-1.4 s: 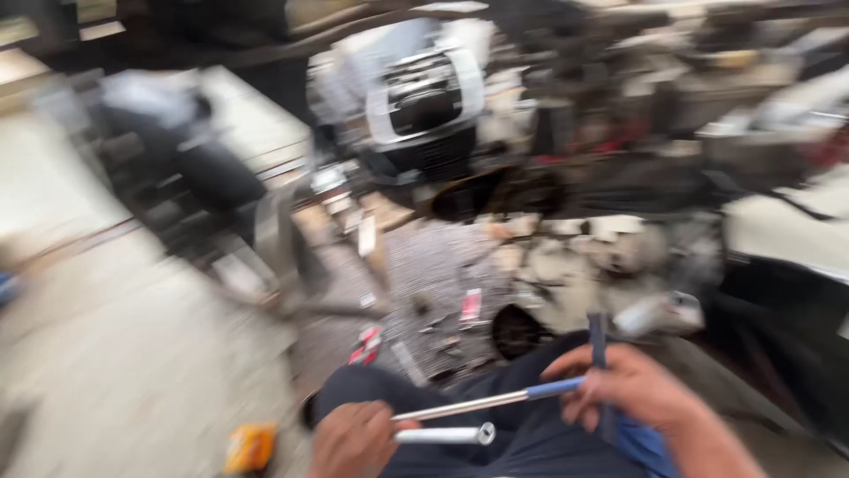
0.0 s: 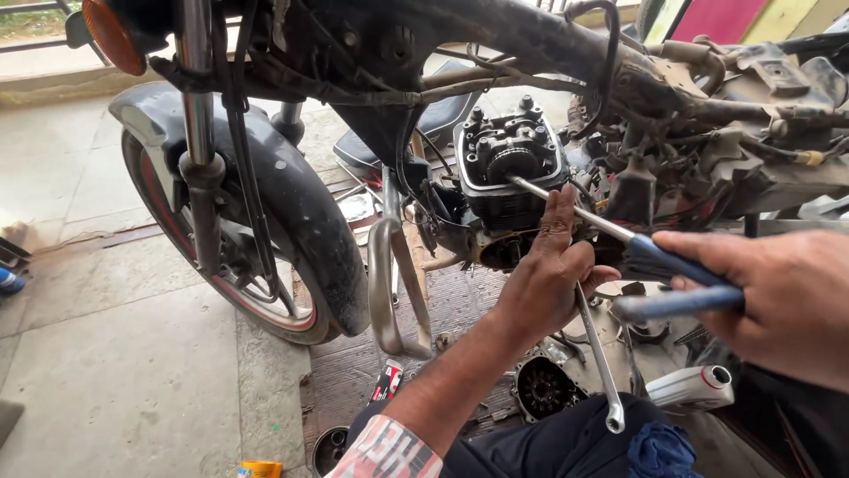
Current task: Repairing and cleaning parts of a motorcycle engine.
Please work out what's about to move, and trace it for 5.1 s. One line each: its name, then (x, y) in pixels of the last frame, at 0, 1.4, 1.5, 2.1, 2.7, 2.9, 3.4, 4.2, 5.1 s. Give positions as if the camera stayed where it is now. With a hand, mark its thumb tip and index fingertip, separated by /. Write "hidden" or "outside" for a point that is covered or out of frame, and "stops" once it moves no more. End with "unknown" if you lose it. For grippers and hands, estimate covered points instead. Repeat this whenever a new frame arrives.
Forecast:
blue T-handle socket wrench: (610, 228) (608, 236) (598, 264) (547, 290) (540, 276) (542, 286) (536, 293) (547, 274) (554, 296)
silver ring spanner: (597, 348) (552, 350) (523, 346) (481, 340) (418, 438) (453, 428) (466, 428) (485, 430) (552, 334)
left hand: (619, 271)/(576, 267) (597, 286)/(554, 294) (590, 289)/(546, 299) (544, 285)/(528, 306) (431, 396)/(474, 420) (473, 402)/(489, 427) (534, 404)/(508, 425) (522, 389)/(534, 413) (525, 378)/(503, 335)
right hand: (689, 289)/(668, 244) (695, 315)/(664, 269) (666, 363)/(649, 305) (597, 393)/(565, 334) (553, 401)/(543, 379) (542, 422)/(535, 400) (527, 414)/(523, 401) (576, 426)/(549, 353) (534, 385)/(559, 388)

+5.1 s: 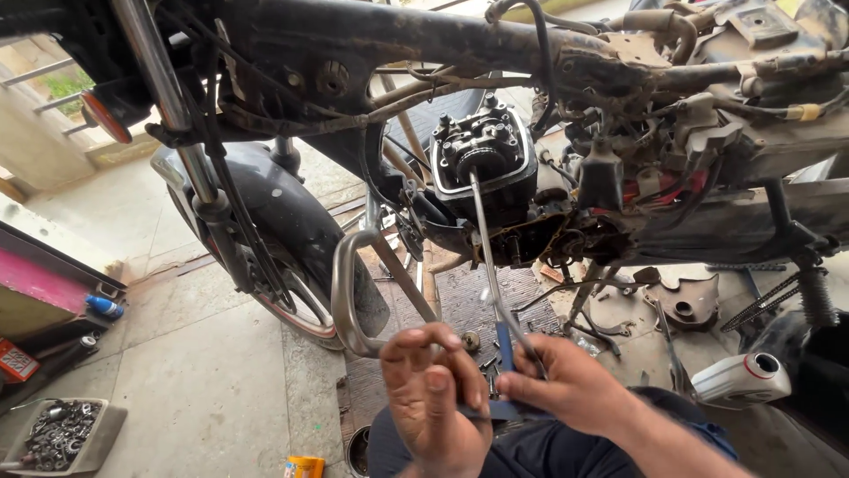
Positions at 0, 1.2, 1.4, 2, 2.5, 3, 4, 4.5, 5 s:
blue T-handle socket wrench: (496, 295) (478, 302) (479, 301) (483, 306) (480, 305) (478, 305) (443, 287) (419, 248) (421, 183)
silver ring spanner: (516, 332) (578, 313) (567, 280) (529, 139) (525, 139) (532, 144) (591, 231) (645, 328) (663, 350)
left hand: (439, 376)/(424, 337) (498, 390)/(483, 338) (504, 392)/(488, 337) (506, 401)/(490, 344) (499, 404)/(492, 342) (496, 400)/(492, 337) (439, 376)/(425, 326) (405, 310)/(400, 263) (378, 182)/(379, 192)
right hand: (498, 383)/(526, 384) (583, 313)/(566, 311) (584, 295)/(568, 293) (516, 159)/(529, 166) (520, 151)/(535, 157) (520, 151)/(528, 152) (584, 240)/(593, 234) (648, 330)/(652, 321) (670, 356)/(676, 357)

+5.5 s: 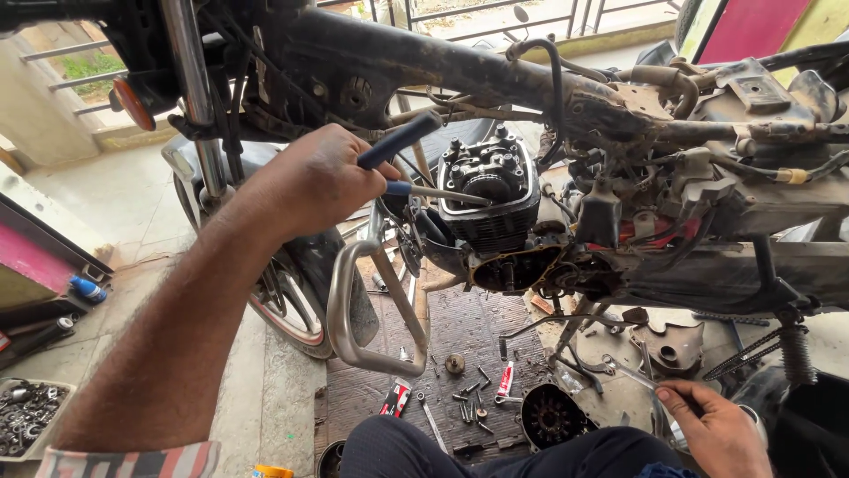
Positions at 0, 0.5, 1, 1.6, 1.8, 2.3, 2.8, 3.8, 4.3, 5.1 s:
blue T-handle socket wrench: (427, 193) (417, 244) (455, 295) (501, 307) (504, 302) (494, 307) (522, 317) (532, 305) (536, 319) (530, 313)
silver ring spanner: (654, 388) (667, 393) (659, 361) (524, 283) (519, 272) (510, 279) (544, 300) hidden hidden (692, 273)
left hand: (378, 182)/(397, 186) (356, 282)/(373, 265) (433, 384)/(430, 330) (519, 400)/(509, 346) (511, 390)/(516, 338) (483, 392)/(498, 348) (524, 405)/(538, 349) (536, 422)/(580, 406) (585, 405)/(578, 415) (573, 430)/(602, 435)
right hand: (661, 393)/(667, 393) (677, 402)/(682, 400) (646, 377)/(644, 371) (505, 301)/(497, 268) (502, 294)/(488, 273) (494, 290)/(486, 290) (536, 315)/(530, 304) (570, 446)/(575, 439) (611, 449)/(609, 453) (659, 301)/(683, 296)

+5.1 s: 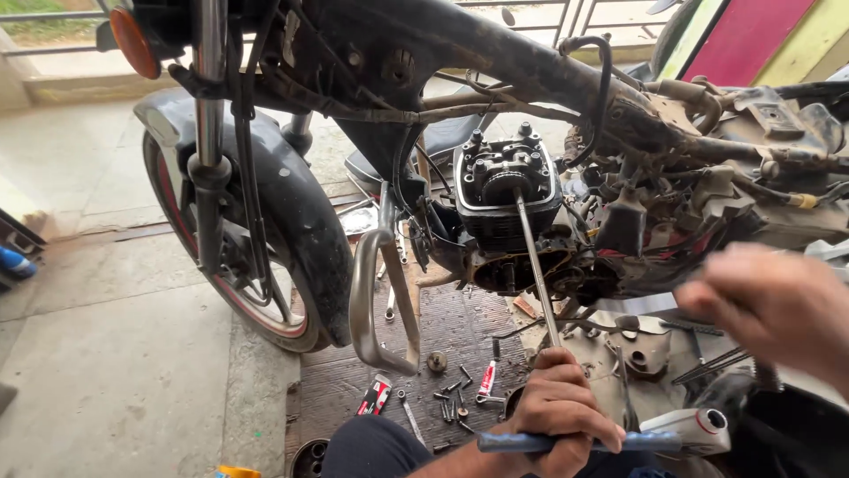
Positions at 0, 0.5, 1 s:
left hand: (586, 429)/(617, 435) (595, 421)/(600, 441) (612, 428)/(611, 439)
right hand: (677, 306)/(695, 303) (532, 168)/(544, 171) (513, 176)/(528, 178)

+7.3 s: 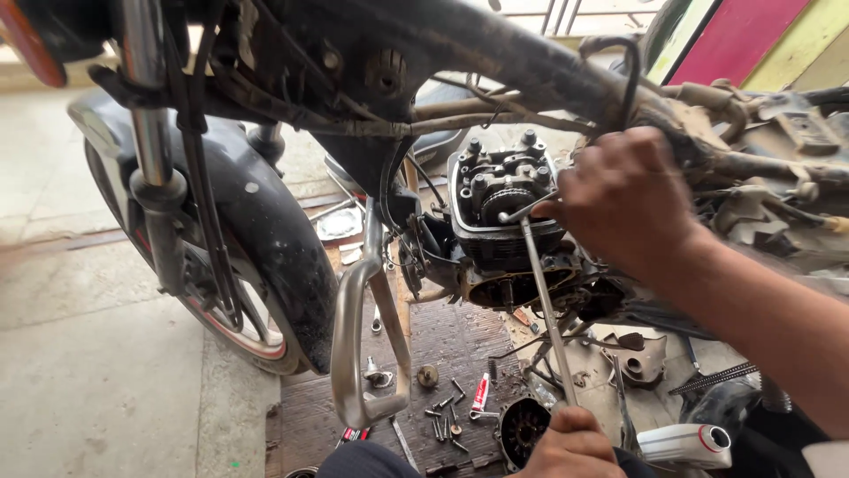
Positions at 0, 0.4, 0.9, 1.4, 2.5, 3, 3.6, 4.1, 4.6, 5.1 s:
blue T-handle socket wrench: (558, 352) (554, 334) (552, 324) (564, 330) (555, 323) outside outside outside outside outside
silver ring spanner: (554, 195) outside outside outside outside outside (503, 459) (473, 444) (446, 454) (449, 448)
left hand: (622, 461)/outside outside outside outside outside outside outside outside outside (404, 379)/(403, 370)
right hand: (546, 208)/(604, 210) outside/(645, 442) outside/(616, 393) outside/(598, 449) outside outside outside (483, 471)/(475, 464) (464, 475)/(464, 455) (475, 471)/(477, 455)

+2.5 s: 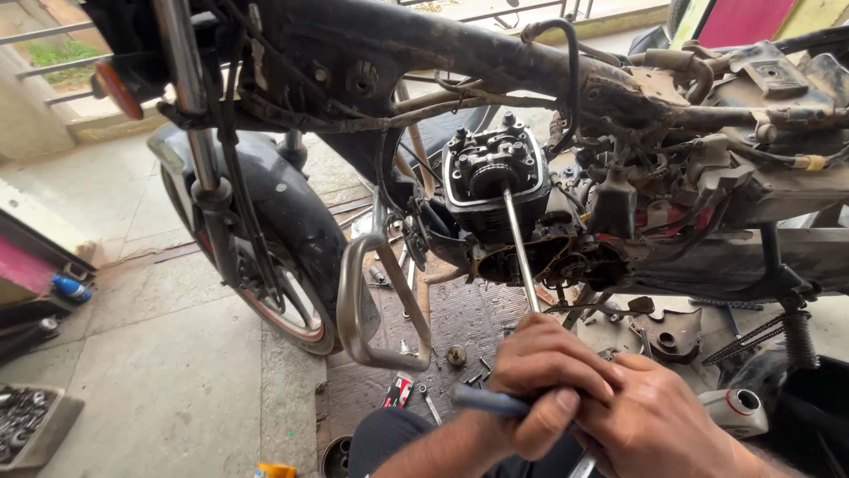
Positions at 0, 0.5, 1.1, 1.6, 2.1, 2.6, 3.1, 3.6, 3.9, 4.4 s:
blue T-handle socket wrench: (528, 285) outside outside outside outside outside stops
silver ring spanner: (584, 465) outside (526, 443) (502, 434) (476, 445) (476, 437) (464, 431) stops
small curved metal part: hidden hidden hidden hidden hidden hidden hidden (472, 438) outside outside
left hand: (576, 401)/(599, 399) outside outside outside (333, 477)/(313, 460) (429, 371)/(427, 363) (433, 360)/(428, 358) (465, 422)/(467, 431) outside outside
right hand: (572, 431)/(583, 420) outside (540, 464)/(537, 469) (506, 453)/(499, 448) (487, 458)/(488, 440) (494, 448)/(497, 436) outside outside outside outside

